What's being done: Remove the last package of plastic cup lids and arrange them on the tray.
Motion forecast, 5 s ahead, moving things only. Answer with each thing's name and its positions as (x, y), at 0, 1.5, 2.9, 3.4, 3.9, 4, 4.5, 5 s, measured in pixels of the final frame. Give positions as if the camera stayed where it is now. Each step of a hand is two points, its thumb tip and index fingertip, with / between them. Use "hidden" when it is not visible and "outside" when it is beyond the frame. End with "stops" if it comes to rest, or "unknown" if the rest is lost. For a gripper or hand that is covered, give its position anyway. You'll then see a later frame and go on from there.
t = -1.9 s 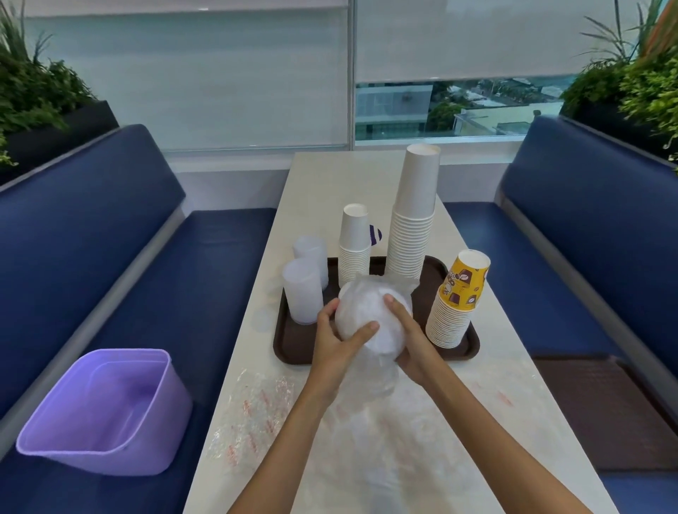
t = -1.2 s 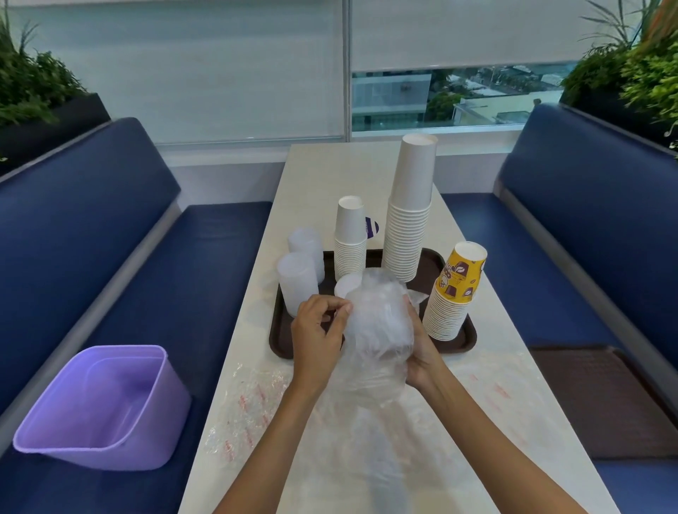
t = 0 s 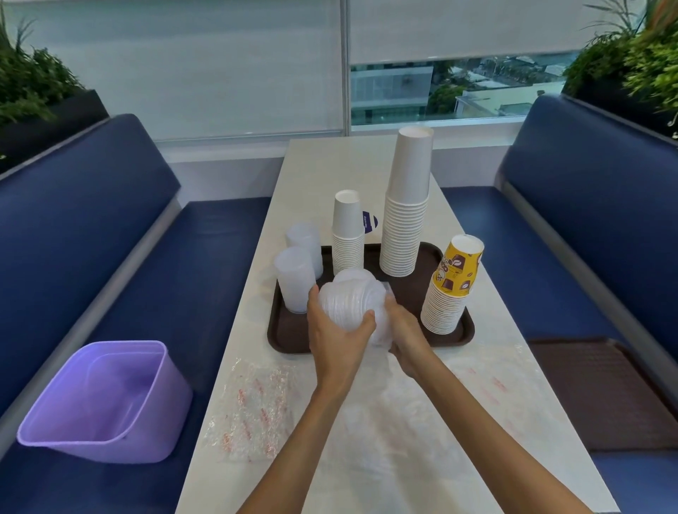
clear plastic lid bag: (373, 350) (376, 363) (389, 375) (390, 374) (389, 371) (390, 371) (392, 368) (397, 369)
stack of plastic lids: (355, 307) (381, 311) (396, 318) (401, 319) (400, 320) (402, 320) (405, 322) (414, 324)
left hand: (373, 309)/(316, 281) (369, 311)/(364, 299) (394, 317)/(376, 304) (378, 313)/(372, 306) (392, 310)/(373, 297) (397, 311)/(376, 293) (373, 303)/(354, 282) (352, 304)/(342, 293)
right hand: (384, 291)/(373, 305) (374, 306)/(368, 300) (388, 309)/(385, 308) (389, 308)/(386, 309) (394, 309)/(385, 314) (394, 309)/(385, 314) (405, 309)/(394, 313) (428, 314)/(406, 313)

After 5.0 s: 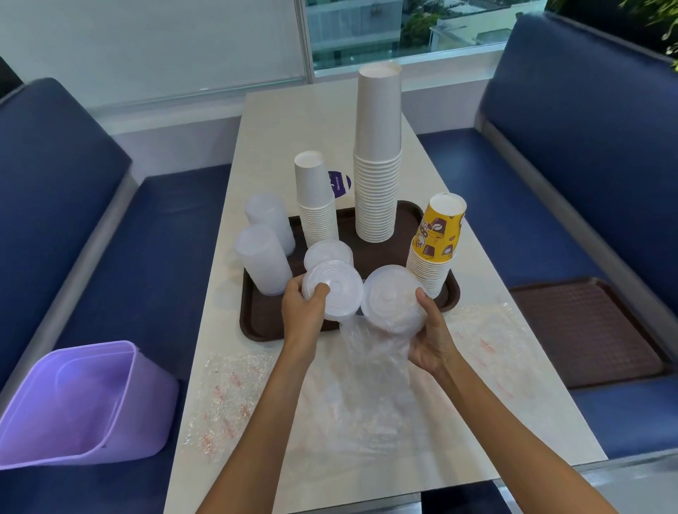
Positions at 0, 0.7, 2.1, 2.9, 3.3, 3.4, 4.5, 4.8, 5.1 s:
clear plastic lid bag: (379, 350) (392, 359) (384, 343) (372, 343) (369, 351) stops
stack of plastic lids: (394, 299) (406, 304) (397, 295) (383, 297) (375, 295) (375, 296) (375, 300) (379, 300) (380, 300)
small stack of plastic lids: (333, 289) (292, 309) (326, 289) (318, 289) stops
small stack of plastic lids: hidden hidden hidden hidden hidden hidden hidden (354, 289) (339, 286)
left hand: (325, 284)/(313, 273) (286, 308)/(277, 303) (351, 306)/(316, 266) (325, 258)/(310, 242) (386, 298)/(360, 266) (388, 301)/(357, 267) (370, 291)/(353, 267) (359, 285)/(348, 270) (333, 278)/(320, 258)
right hand: (408, 290)/(386, 285) (435, 301)/(402, 286) (421, 296)/(399, 282) (402, 296)/(379, 288) (385, 288)/(359, 285) (385, 285)/(360, 280) (367, 289)/(360, 286) (369, 286)/(358, 285) (372, 287)/(364, 285)

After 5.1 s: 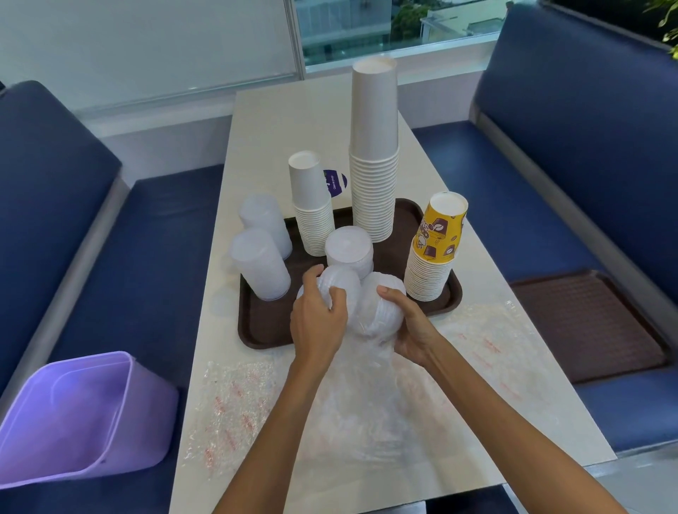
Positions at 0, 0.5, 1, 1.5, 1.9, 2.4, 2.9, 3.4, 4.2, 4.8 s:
clear plastic lid bag: (369, 360) (377, 352) (385, 348) (387, 344) (385, 345) (385, 345) (384, 344) (386, 346) (387, 338) (371, 353)
stack of plastic lids: (381, 304) (396, 302) (406, 298) (405, 297) (403, 298) (403, 297) (402, 296) (404, 299) (405, 295) (385, 302)
small stack of plastic lids: (339, 291) (301, 283) (316, 289) (321, 291) (319, 294) (320, 294) (321, 294) (321, 292) (321, 295) (319, 299)
left hand: (332, 283)/(318, 263) (288, 287)/(278, 279) (305, 286)/(293, 283) (346, 302)/(305, 269) (345, 309)/(308, 272) (347, 309)/(313, 270) (346, 310)/(313, 270) (346, 306)/(311, 265) (346, 311)/(312, 270) (336, 266)/(334, 248)
right hand: (373, 291)/(364, 289) (405, 290)/(389, 284) (424, 290)/(404, 276) (420, 287)/(404, 274) (419, 290)/(402, 276) (418, 290)/(401, 277) (416, 290)/(400, 277) (420, 294)/(400, 280) (422, 290)/(402, 274) (391, 295)/(368, 288)

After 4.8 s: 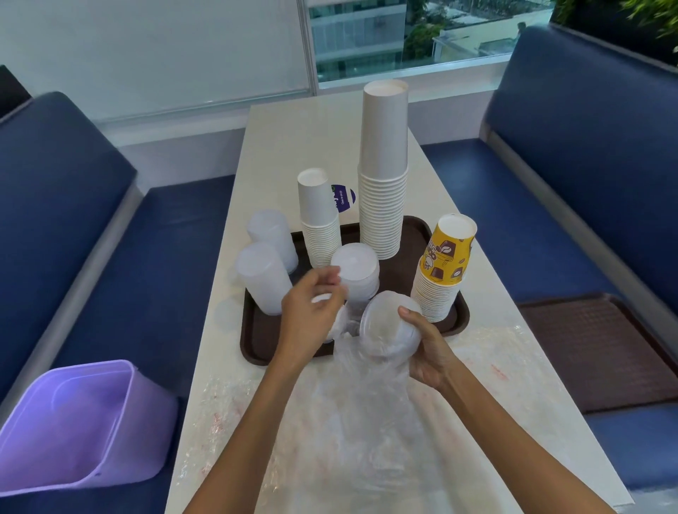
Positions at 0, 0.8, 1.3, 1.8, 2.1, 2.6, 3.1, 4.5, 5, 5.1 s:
clear plastic lid bag: (374, 376) (380, 395) (385, 395) (383, 390) (385, 387) (391, 371) (395, 365) (394, 366) (392, 382) (394, 384)
stack of plastic lids: (390, 324) (387, 335) (391, 334) (398, 331) (399, 331) (411, 329) (412, 322) (409, 322) (399, 329) (400, 332)
small stack of plastic lids: hidden hidden hidden (372, 334) (362, 330) (318, 300) (326, 306) (324, 307) (326, 322) (326, 322)
left hand: (341, 286)/(339, 267) (381, 325)/(369, 306) (394, 327)/(375, 307) (369, 314)/(363, 300) (362, 304)/(345, 292) (309, 294)/(292, 286) (313, 301)/(297, 294) (352, 319)/(305, 283) (389, 314)/(381, 297) (401, 326)/(387, 300)
right hand: (396, 319)/(373, 308) (382, 315)/(366, 316) (383, 316)/(367, 320) (385, 312)/(378, 316) (384, 313)/(374, 319) (396, 315)/(397, 312) (404, 306)/(401, 308) (402, 305)/(406, 306) (383, 305)/(371, 311) (388, 302)/(375, 311)

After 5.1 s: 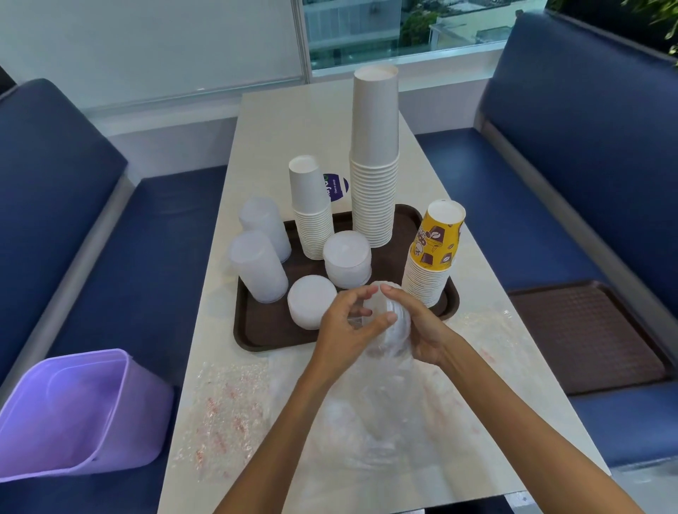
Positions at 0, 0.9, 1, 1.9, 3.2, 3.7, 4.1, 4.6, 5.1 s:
clear plastic lid bag: (383, 366) (385, 375) (385, 375) (380, 352) (386, 345) (385, 345) (386, 345) (386, 347) (388, 359)
stack of plastic lids: (390, 316) (391, 322) (397, 322) (403, 312) (410, 308) (408, 308) (408, 308) (408, 309) (395, 311)
small stack of plastic lids: hidden (375, 323) (375, 326) (324, 285) (319, 284) (317, 289) (313, 293) (310, 298) (310, 298)
left hand: (391, 310)/(378, 285) (376, 313)/(373, 295) (368, 310)/(369, 295) (308, 281)/(297, 273) (346, 294)/(304, 261) (342, 309)/(308, 262) (338, 307)/(304, 266) (343, 287)/(298, 247) (392, 308)/(383, 295)
right hand: (378, 287)/(365, 296) (385, 296)/(373, 304) (383, 297)/(375, 304) (390, 293)/(384, 302) (399, 289)/(398, 296) (397, 290)/(398, 297) (397, 289)/(398, 298) (396, 288)/(396, 297) (385, 281)/(369, 302)

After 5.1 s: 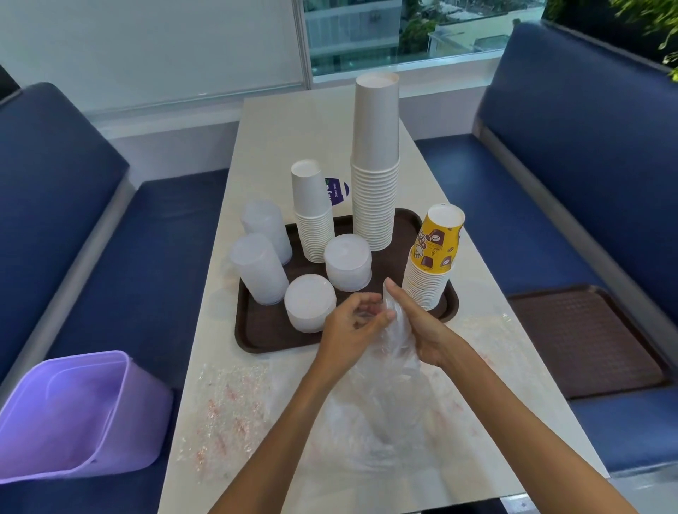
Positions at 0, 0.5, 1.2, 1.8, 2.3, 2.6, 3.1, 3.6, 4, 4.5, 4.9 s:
clear plastic lid bag: (389, 360) (388, 363) (389, 361) (387, 346) (386, 341) (384, 342) (383, 344) (385, 342) (373, 340) (360, 346) (353, 358)
stack of plastic lids: (395, 313) (380, 310) (367, 315) (312, 279) (312, 292) stops
left hand: (393, 310)/(384, 297) (382, 306)/(375, 292) (349, 311)/(340, 302) (298, 281)/(286, 275) (297, 293)/(287, 288) (292, 290)/(278, 281) (336, 309)/(309, 265) (337, 308)/(309, 264) (337, 266)/(313, 243) (362, 306)/(345, 287) (305, 306)/(314, 313)
right hand: (385, 283)/(370, 304) (382, 291)/(368, 308) (389, 294)/(379, 305) (387, 298)/(380, 299) (387, 294)/(381, 296) (384, 295)/(379, 296) (388, 295)/(381, 296) (390, 294)/(385, 295) (387, 288)/(383, 289) (366, 282)/(348, 289) (383, 283)/(380, 272)

